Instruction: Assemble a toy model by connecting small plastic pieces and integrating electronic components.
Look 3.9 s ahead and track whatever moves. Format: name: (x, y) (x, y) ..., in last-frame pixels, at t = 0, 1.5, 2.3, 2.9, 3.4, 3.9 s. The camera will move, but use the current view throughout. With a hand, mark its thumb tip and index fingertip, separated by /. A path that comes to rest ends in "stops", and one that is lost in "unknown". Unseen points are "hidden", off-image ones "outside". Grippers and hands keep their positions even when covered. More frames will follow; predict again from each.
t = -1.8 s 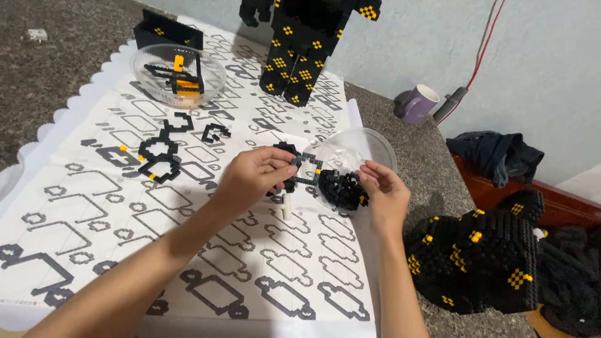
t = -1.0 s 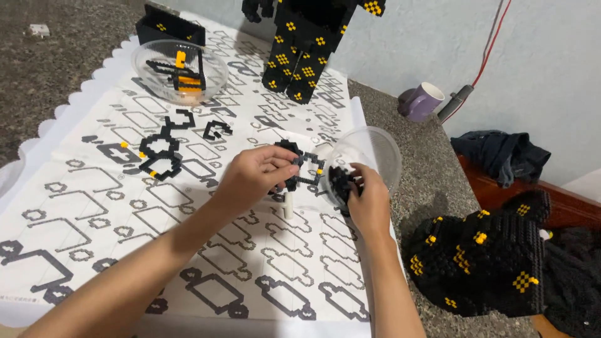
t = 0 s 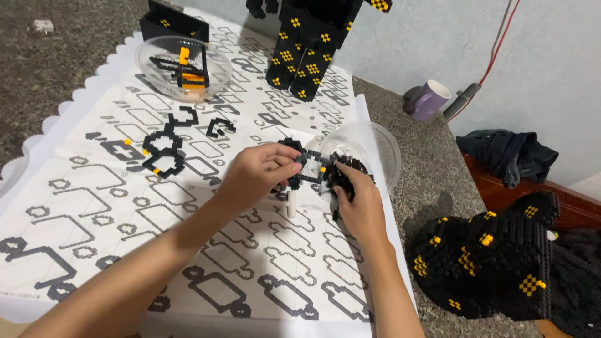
black brick ring with a yellow stud: (313, 166) (312, 163) (309, 165) (314, 204) (312, 195) (311, 198)
left hand: (296, 165)/(296, 156) (296, 163)/(295, 152) (295, 164)/(297, 159) (316, 208)/(305, 197) (314, 196)/(313, 186) (312, 199)/(307, 193)
right hand: (338, 187)/(338, 163) (338, 221)/(330, 210) (329, 228)/(332, 225) (327, 203)/(324, 181) (322, 198)/(323, 175) (327, 202)/(317, 197)

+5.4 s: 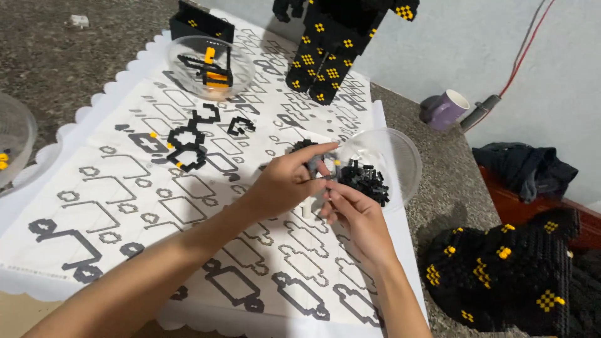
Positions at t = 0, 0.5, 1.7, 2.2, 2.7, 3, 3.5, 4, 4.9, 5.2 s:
black brick ring with a yellow stud: (325, 169) (333, 169) (330, 173) (331, 172) (329, 171) (328, 171) (329, 172) (329, 175) (312, 210) (307, 212)
small white plastic hammer: (306, 209) (306, 209) (306, 209) (306, 209) (306, 209) (306, 209) (306, 209) (306, 209) (294, 190) (324, 204)
left hand: (319, 182)/(331, 147) (322, 178)/(330, 152) (325, 183)/(323, 157) (325, 174)/(322, 160) (321, 174)/(319, 162) (319, 174)/(317, 160) (320, 174)/(317, 162) (322, 179)/(319, 164) (278, 182)/(280, 187) (306, 198)/(308, 204)
right hand: (333, 195)/(325, 185) (326, 197)/(328, 188) (328, 194)/(340, 177) (326, 195)/(338, 177) (324, 194)/(337, 177) (323, 195)/(336, 176) (323, 195)/(336, 175) (328, 192)/(333, 178) (322, 208)/(325, 207) (324, 214)/(324, 208)

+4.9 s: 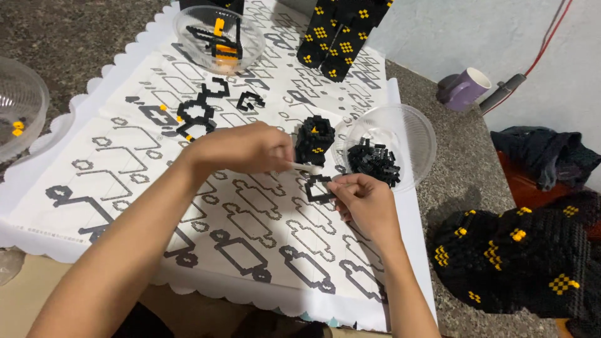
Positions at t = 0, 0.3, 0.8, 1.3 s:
small white plastic hammer: (303, 168) (334, 182) (320, 190) (312, 193)
left hand: (287, 159)/(289, 165) (315, 175)/(317, 182) (308, 179)/(309, 182) (301, 191)/(302, 189)

